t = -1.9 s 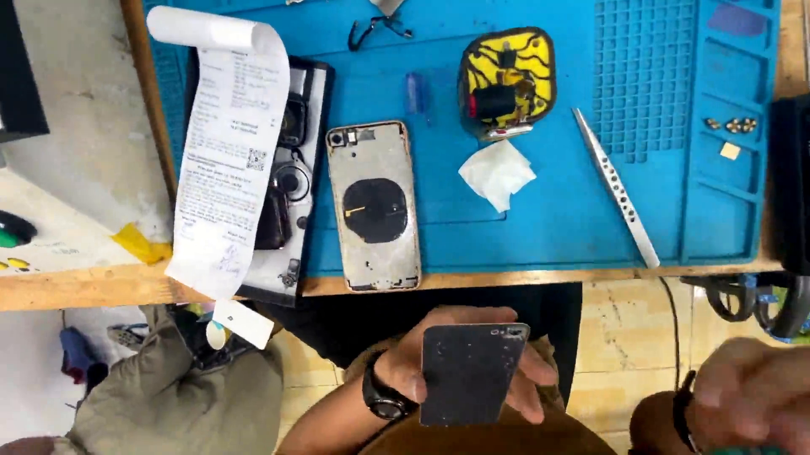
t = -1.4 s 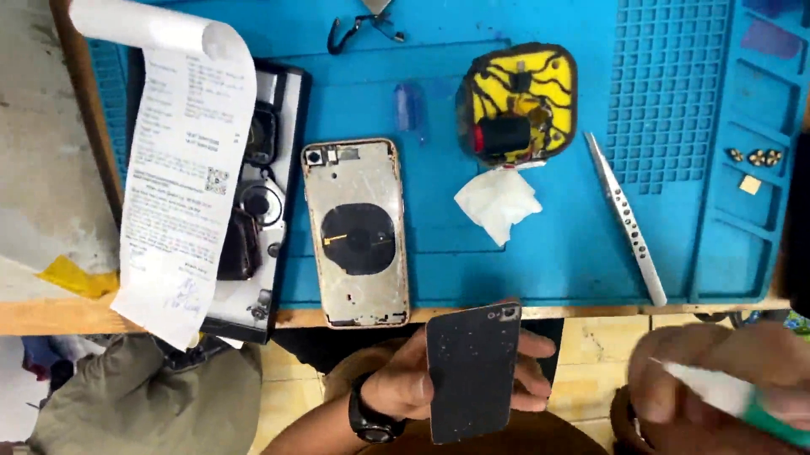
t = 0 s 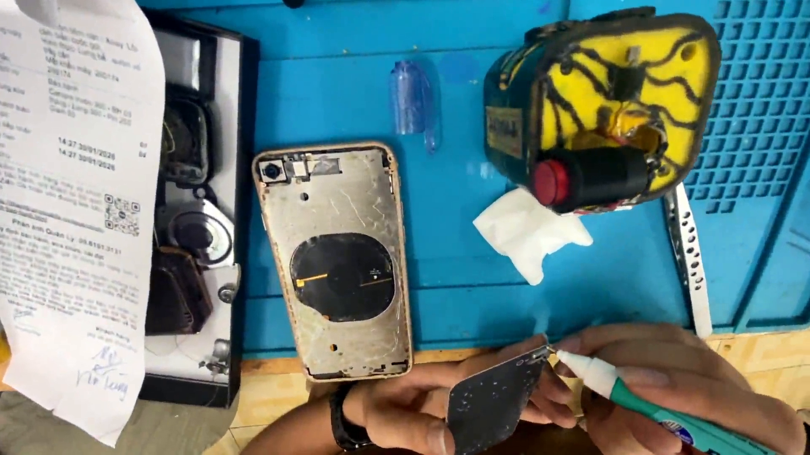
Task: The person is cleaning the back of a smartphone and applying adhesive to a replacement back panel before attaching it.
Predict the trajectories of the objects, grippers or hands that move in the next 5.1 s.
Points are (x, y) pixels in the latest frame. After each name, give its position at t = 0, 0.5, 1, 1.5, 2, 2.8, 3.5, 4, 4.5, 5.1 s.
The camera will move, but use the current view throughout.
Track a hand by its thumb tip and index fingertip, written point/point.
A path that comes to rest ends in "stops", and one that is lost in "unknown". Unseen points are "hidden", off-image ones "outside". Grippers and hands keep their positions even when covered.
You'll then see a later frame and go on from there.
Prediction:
pink phone back glass panel: (492, 401) (493, 401) (490, 401) (489, 401) (488, 400) (488, 400) (485, 397) (486, 414) outside outside
green and white correction pen: (664, 415) (663, 416) (662, 416) (651, 416) (638, 419) (648, 422) (664, 420) (716, 441) outside outside
left hand: (449, 429)/(545, 342) (453, 428)/(548, 346) (443, 427)/(549, 348) (444, 427)/(548, 382) (443, 429)/(534, 400) (405, 419)/(548, 388) (437, 415)/(545, 356) (447, 449)/(532, 394) outside outside
right hand: (664, 436)/(618, 363) (666, 447)/(613, 363) (667, 443)/(613, 364) outside/(607, 361) outside/(596, 364) outside/(612, 364) (650, 453)/(629, 365) (672, 420)/(667, 379) outside outside

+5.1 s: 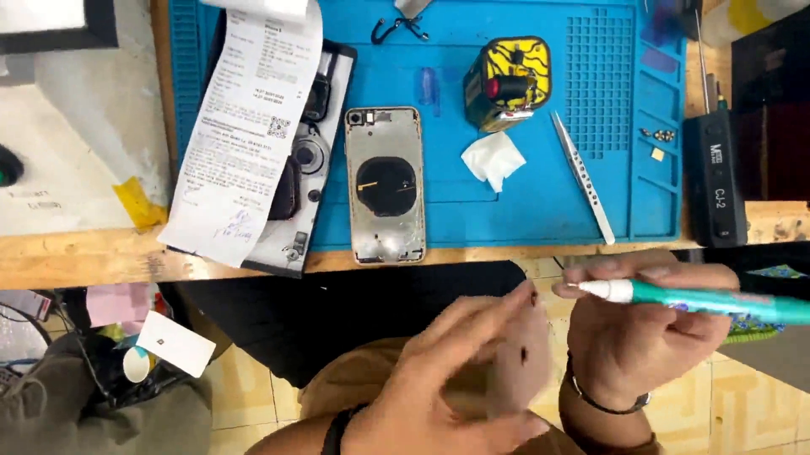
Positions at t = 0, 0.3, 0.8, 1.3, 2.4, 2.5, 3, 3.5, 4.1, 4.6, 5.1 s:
pink phone back glass panel: (519, 356) (468, 290) (464, 292) (462, 295) (463, 287) (463, 288) (462, 289) (463, 284) (469, 283) (550, 305) (524, 297)
green and white correction pen: (696, 301) (640, 259) (587, 281) (579, 283) (577, 291) (576, 292) (575, 288) (577, 286) (606, 260) (695, 257) (653, 252)
left hand: (536, 412)/(521, 286) (448, 282)/(508, 283) (439, 288)/(504, 301) (435, 296)/(500, 306) (438, 285)/(507, 288) (438, 285)/(507, 285) (436, 286)/(507, 284) (438, 283)/(506, 291) (448, 294)/(500, 259) (544, 322)/(528, 266) (529, 329)/(509, 254)
right hand: (661, 301)/(649, 271) (587, 258)/(589, 242) (556, 299)/(548, 256) (552, 298)/(538, 260) (560, 318)/(538, 264) (560, 319)/(539, 265) (553, 310)/(535, 260) (549, 302)/(536, 259) (592, 259)/(579, 246) (688, 263)/(658, 243) (647, 260)/(616, 245)

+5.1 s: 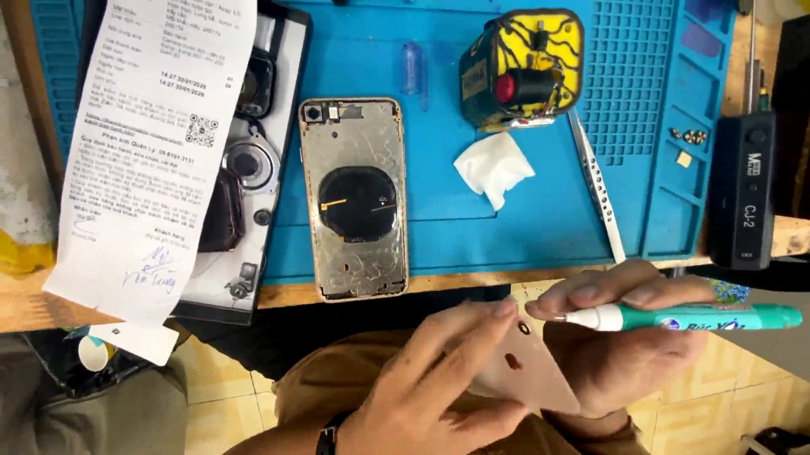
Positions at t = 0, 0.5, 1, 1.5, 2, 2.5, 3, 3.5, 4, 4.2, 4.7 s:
pink phone back glass panel: (524, 364) (457, 326) (455, 326) (451, 332) (450, 332) (449, 335) (449, 332) (447, 335) (449, 332) stops
green and white correction pen: (683, 318) (619, 305) (587, 306) (582, 305) (578, 305) (577, 305) (578, 305) stops
left hand: (528, 401)/(507, 309) (434, 358)/(490, 317) (425, 346)/(501, 316) (423, 347)/(500, 307) (423, 350)/(498, 320) (419, 351)/(498, 309) (419, 350)/(498, 322) (417, 347)/(498, 304) (418, 349)/(500, 314) stops
right hand: (677, 331)/(635, 299) (579, 301)/(580, 277) (560, 322)/(559, 275) (554, 325)/(555, 274) (562, 324)/(554, 272) (553, 324)/(555, 272) (550, 319)/(553, 273) (550, 321)/(551, 273) (551, 319)/(550, 273) (557, 321)/(550, 274) (561, 320)/(555, 274)

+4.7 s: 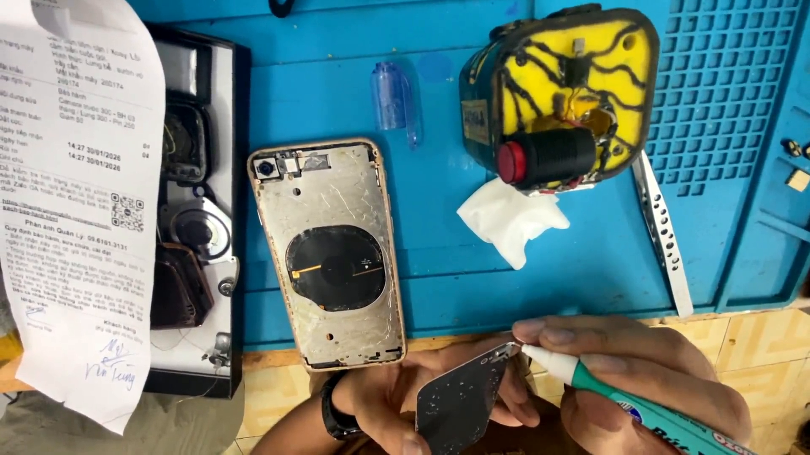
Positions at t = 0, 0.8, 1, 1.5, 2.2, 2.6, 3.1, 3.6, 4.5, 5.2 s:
pink phone back glass panel: (459, 401) (548, 412) (544, 404) (487, 403) (475, 405) (474, 404) stops
green and white correction pen: (629, 406) (754, 395) (742, 386) (696, 412) (629, 400) stops
left hand: (421, 441)/(525, 376) (553, 439)/(529, 354) (550, 436)/(527, 352) outside/(509, 332) (432, 448)/(532, 388) (425, 451)/(533, 360) (435, 452)/(530, 381) outside/(530, 388) (438, 453)/(530, 378) (427, 448)/(529, 386)
right hand: (597, 423)/(593, 357) (737, 401)/(729, 344) (719, 394)/(713, 337) (677, 406)/(660, 361) (658, 439)/(611, 362) (648, 427)/(598, 359) (636, 437)/(586, 348) (630, 426)/(588, 349) (621, 421)/(597, 346) (631, 422)/(593, 347)

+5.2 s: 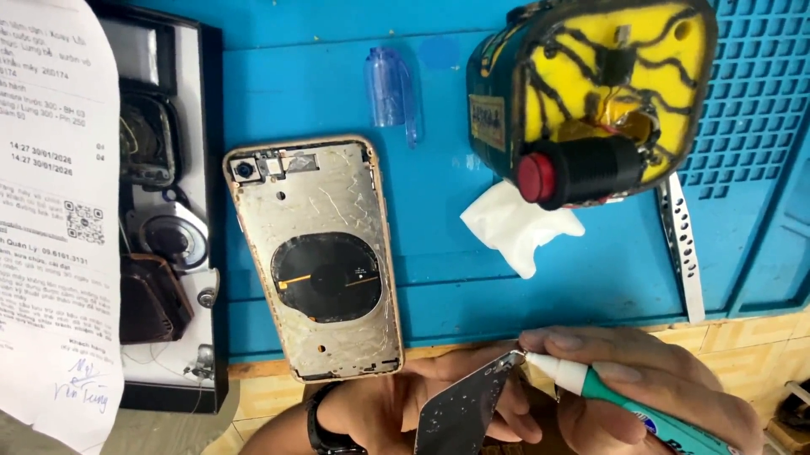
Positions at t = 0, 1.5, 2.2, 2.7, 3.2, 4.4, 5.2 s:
pink phone back glass panel: (461, 411) (461, 414) (459, 413) (458, 411) (458, 412) outside outside
green and white correction pen: (625, 407) (626, 409) (626, 410) (621, 407) (624, 408) outside outside
left hand: outside/(522, 388) outside/(519, 372) (407, 451)/(517, 374) (410, 454)/(519, 381) (409, 451)/(519, 364) outside/(549, 433) outside/(531, 441)
right hand: (628, 434)/(592, 354) (647, 437)/(589, 352) (640, 440)/(590, 354) (637, 433)/(586, 354) (641, 434)/(587, 351) outside outside/(779, 424)

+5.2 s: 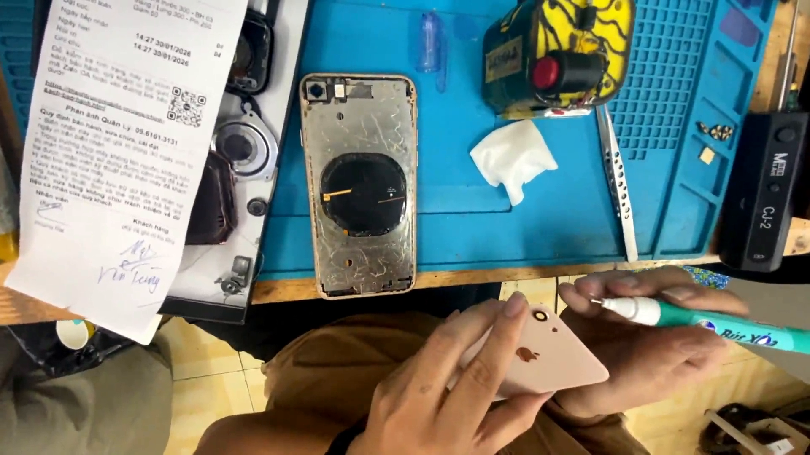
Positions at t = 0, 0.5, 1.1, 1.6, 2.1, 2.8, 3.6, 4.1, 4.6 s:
pink phone back glass panel: (542, 355) (522, 358) (479, 334) (483, 334) (483, 329) (483, 329) (514, 329) (546, 352) (545, 359)
green and white correction pen: (709, 325) (698, 331) (637, 343) (618, 338) (613, 338) (612, 335) (685, 330) (749, 352) (712, 335)
left hand: (545, 382)/(514, 302) (524, 427)/(532, 289) (456, 338)/(517, 312) (461, 363)/(507, 312) (461, 358)/(512, 311) (467, 354)/(519, 304) (521, 392)/(520, 276) (559, 374)/(515, 305) (561, 403)/(533, 296)
right hand: (690, 331)/(677, 295) (694, 346)/(664, 301) (575, 338)/(598, 303) (566, 343)/(582, 298) (559, 343)/(575, 299) (566, 337)/(578, 298) (709, 354)/(681, 304) (776, 382)/(744, 329) (707, 349)/(699, 305)

